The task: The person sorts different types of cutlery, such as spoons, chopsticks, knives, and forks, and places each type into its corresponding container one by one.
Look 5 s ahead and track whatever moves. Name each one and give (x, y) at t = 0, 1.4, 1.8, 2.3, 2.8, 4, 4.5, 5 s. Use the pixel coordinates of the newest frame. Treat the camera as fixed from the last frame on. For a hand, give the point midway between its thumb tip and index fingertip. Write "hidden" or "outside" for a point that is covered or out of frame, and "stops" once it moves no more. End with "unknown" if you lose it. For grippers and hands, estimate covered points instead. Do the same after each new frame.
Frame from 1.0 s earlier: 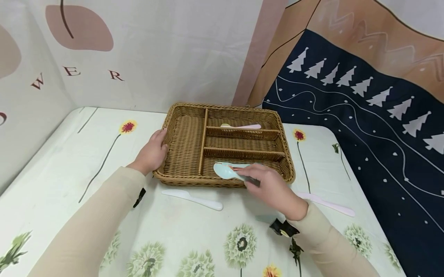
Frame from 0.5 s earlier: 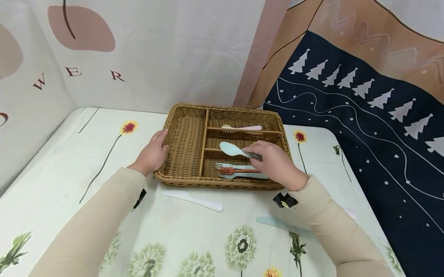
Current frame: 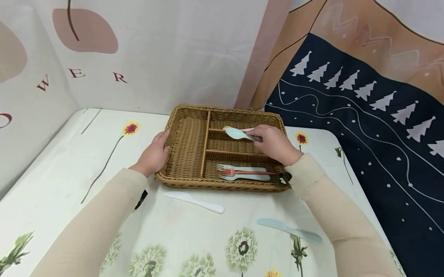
light blue plastic spoon: (244, 136) (241, 121) (238, 124) (236, 130) stops
right hand: (245, 137) (240, 123) (238, 125) (238, 126) (238, 123) (228, 130) (220, 149) (214, 169)

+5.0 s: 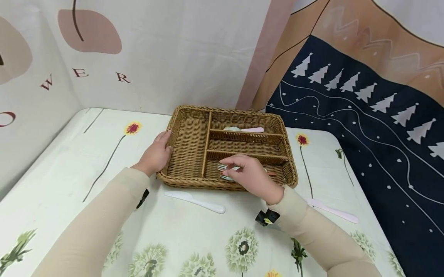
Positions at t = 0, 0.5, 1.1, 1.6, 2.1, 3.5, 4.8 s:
white plastic knife: (195, 201) (195, 201) (195, 201) (195, 201) (194, 200) (190, 200) (185, 140)
right hand: (215, 168) (208, 187) (200, 199) (196, 202) (194, 202) (193, 205) (179, 148)

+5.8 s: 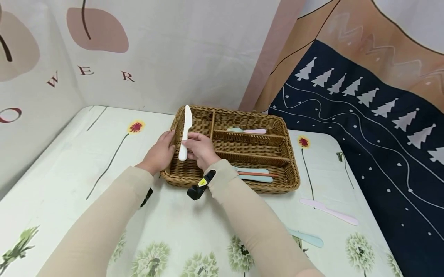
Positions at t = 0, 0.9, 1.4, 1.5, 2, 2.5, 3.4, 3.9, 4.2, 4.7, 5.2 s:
white plastic knife: (186, 133) (183, 139) (181, 144) stops
right hand: (176, 137) (174, 144) (172, 146) (172, 147) (173, 147) (174, 140) (185, 144) (197, 161) (208, 171) (224, 188) (241, 202)

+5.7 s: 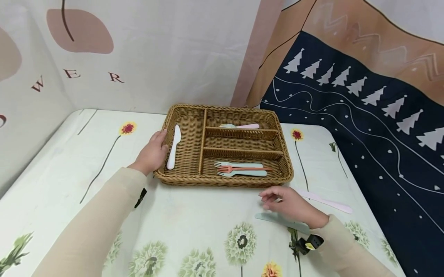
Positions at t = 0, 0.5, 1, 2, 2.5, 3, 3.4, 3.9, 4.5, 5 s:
light blue plastic knife: (286, 222) (286, 222) (287, 222) (287, 223) (282, 220) (263, 204) (249, 183) (238, 162) (224, 142) (205, 131)
right hand: (256, 202) (270, 208) (275, 219) (278, 225) (273, 222) (255, 204) (243, 187) (230, 164) (216, 143) (198, 130)

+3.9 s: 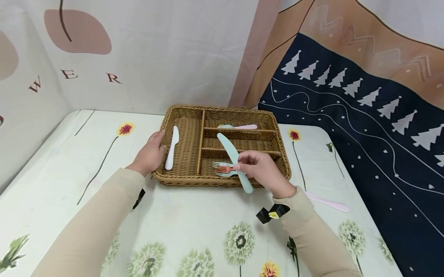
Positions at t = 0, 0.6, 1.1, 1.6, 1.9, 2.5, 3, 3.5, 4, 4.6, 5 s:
light blue plastic knife: (237, 162) (222, 143) (204, 132) (185, 134) (176, 135) (171, 139) (172, 144) (170, 148) (169, 151) stops
right hand: (229, 164) (214, 143) (196, 130) (177, 130) (168, 131) (164, 135) (165, 140) (164, 145) stops

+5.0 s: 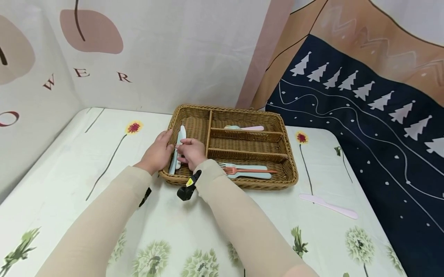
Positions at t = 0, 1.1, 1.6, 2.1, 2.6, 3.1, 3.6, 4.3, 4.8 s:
right hand: (171, 143) (199, 140) (227, 150) (263, 161) (293, 171) (307, 184) (311, 195) (320, 203) (322, 206)

